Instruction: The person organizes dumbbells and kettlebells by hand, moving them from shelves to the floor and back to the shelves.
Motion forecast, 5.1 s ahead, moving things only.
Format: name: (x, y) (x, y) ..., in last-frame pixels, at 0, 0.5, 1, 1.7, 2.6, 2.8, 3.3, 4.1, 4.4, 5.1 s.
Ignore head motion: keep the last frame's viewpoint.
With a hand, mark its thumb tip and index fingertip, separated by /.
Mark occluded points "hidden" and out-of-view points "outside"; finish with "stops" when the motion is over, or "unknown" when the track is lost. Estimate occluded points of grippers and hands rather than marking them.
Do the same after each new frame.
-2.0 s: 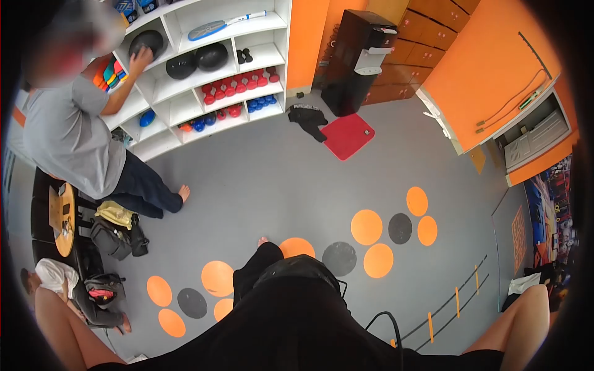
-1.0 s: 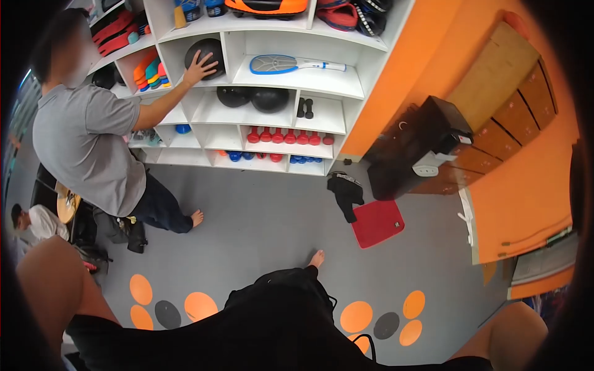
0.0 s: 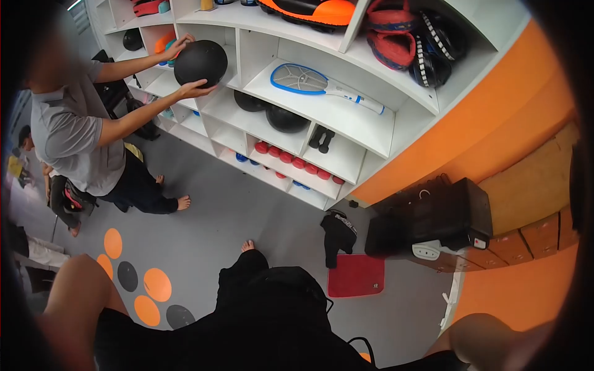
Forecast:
red dumbbell: (312, 168) (312, 168) (312, 168) (316, 165) (310, 173) (305, 181) (277, 194) (266, 196) (269, 193) (272, 201)
red dumbbell: (324, 173) (324, 173) (324, 173) (324, 173) (324, 173) (324, 173) (324, 173) (321, 166) (317, 174) (323, 228)

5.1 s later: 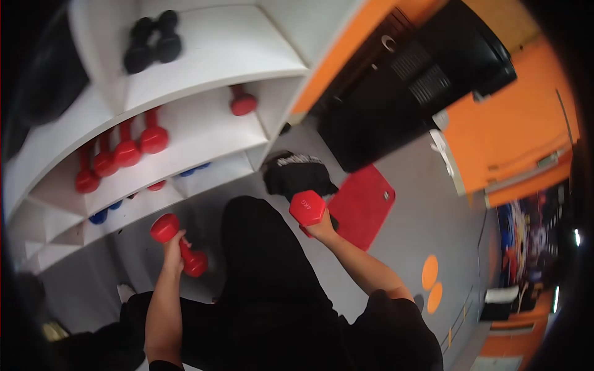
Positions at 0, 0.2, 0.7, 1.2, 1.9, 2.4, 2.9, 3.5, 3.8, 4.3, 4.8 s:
red dumbbell: (180, 246) (185, 249) (205, 234) (263, 218) (216, 233) (260, 215) (302, 198) (382, 247) (384, 248) stops
red dumbbell: (316, 215) (327, 265) (326, 307) (325, 306) (368, 274) (414, 240) stops
left hand: (184, 231)/(182, 232) (190, 239)/(188, 238) (213, 228)/(211, 226) (273, 215)/(270, 210) (228, 228)/(225, 226) (249, 232)/(249, 235) (298, 195)/(299, 201) (146, 230)/(149, 225) (161, 226)/(157, 221) (187, 206)/(186, 191) (214, 236)/(196, 217)
right hand: (297, 215)/(301, 210) (322, 258)/(325, 257) (334, 298)/(334, 299) (335, 296)/(336, 297) (379, 271)/(376, 273) (369, 258)/(377, 257) (288, 204)/(287, 194) (375, 247)/(380, 248) (380, 249)/(386, 251) (362, 209)/(371, 201) (205, 126)/(213, 107)

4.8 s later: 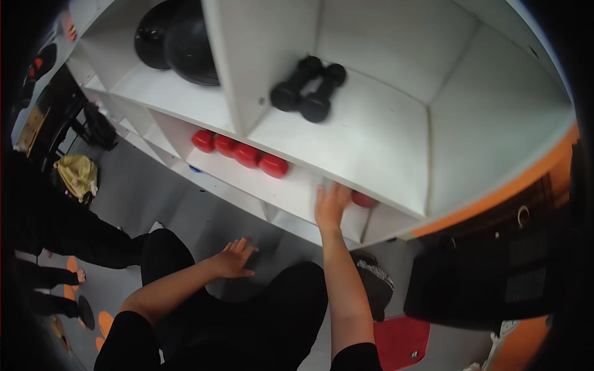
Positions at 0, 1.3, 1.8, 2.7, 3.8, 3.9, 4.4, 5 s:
red dumbbell: (275, 165) (282, 161) (264, 180) (172, 243) (218, 241) (223, 247) (224, 263) (260, 257)
red dumbbell: (248, 155) (248, 155) (248, 155) (268, 141) (325, 277) (338, 303) outside outside
left hand: (252, 270)/(254, 245) (215, 227)/(213, 215) (220, 217)/(216, 196) (184, 236)/(183, 238) (228, 237)/(226, 238) (233, 245)/(232, 244) (227, 266)/(227, 263) (259, 252)/(259, 250)
right hand: (320, 190)/(337, 179) (279, 153)/(287, 149) (258, 177)/(274, 168) (253, 133)/(266, 129) (307, 268)/(316, 262) (321, 296)/(332, 291) (302, 370)/outside outside

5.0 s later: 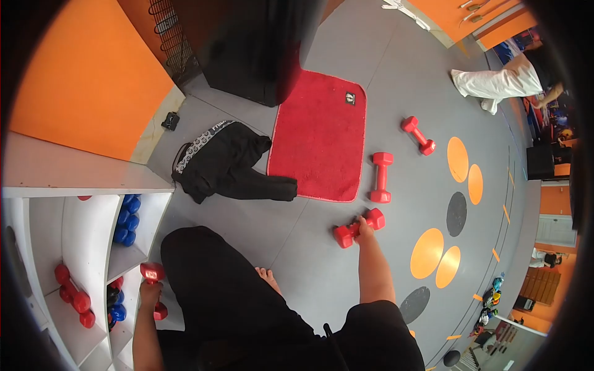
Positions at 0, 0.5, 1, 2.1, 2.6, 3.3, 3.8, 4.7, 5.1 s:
red dumbbell: (155, 291) (142, 274) (246, 229) (354, 169) stops
small black dumbbell: hidden hidden hidden hidden hidden hidden (113, 356) (142, 342) (146, 343)
left hand: (159, 285)/(158, 284) (146, 264)/(140, 261) (198, 327)/(178, 280) (119, 318)/(101, 311) unknown
right hand: (361, 214)/(360, 218) (286, 246)/(296, 229) (247, 253)/(245, 237) (172, 238)/(158, 240) unknown

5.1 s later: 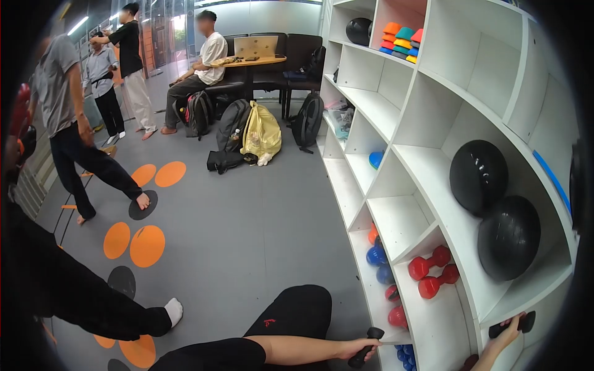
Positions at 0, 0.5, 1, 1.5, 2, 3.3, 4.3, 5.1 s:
small black dumbbell: (366, 348) (364, 345) (366, 361) (345, 366) hidden hidden hidden hidden
small black dumbbell: (511, 326) (504, 352) outside outside outside outside outside hidden
left hand: (382, 343)/(372, 349) (374, 344)/(367, 344) (370, 361)/(367, 359) (341, 367)/(340, 364) outside (364, 360)/(358, 355) (355, 364)/(352, 358) (347, 363)/(346, 356)
right hand: (517, 312)/(519, 308) (512, 338)/(507, 345) outside outside outside unknown

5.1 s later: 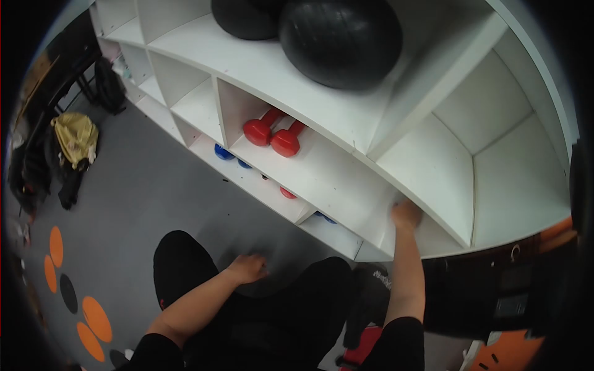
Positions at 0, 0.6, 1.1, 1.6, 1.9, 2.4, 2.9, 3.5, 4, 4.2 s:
blue dumbbell: hidden hidden hidden hidden hidden hidden (318, 254) (328, 280) (302, 274) (291, 263)
left hand: (268, 274)/(264, 266) (308, 130)/(307, 119) (290, 219)/(301, 195) (320, 199)/(312, 165) (320, 198)/(312, 164) (320, 199)/(312, 164) (320, 198)/(312, 164) (321, 199)/(312, 164) (289, 275)/(298, 259) (295, 275)/(304, 254)
right hand: (398, 199)/(411, 190) (402, 202)/(409, 191) (397, 203)/(407, 194) (337, 227)/(344, 222) (345, 216)/(350, 212) (340, 201)/(341, 201) (327, 260)/(320, 258) (312, 277)/(323, 272) (296, 275)/(309, 265) (294, 268)/(298, 253)

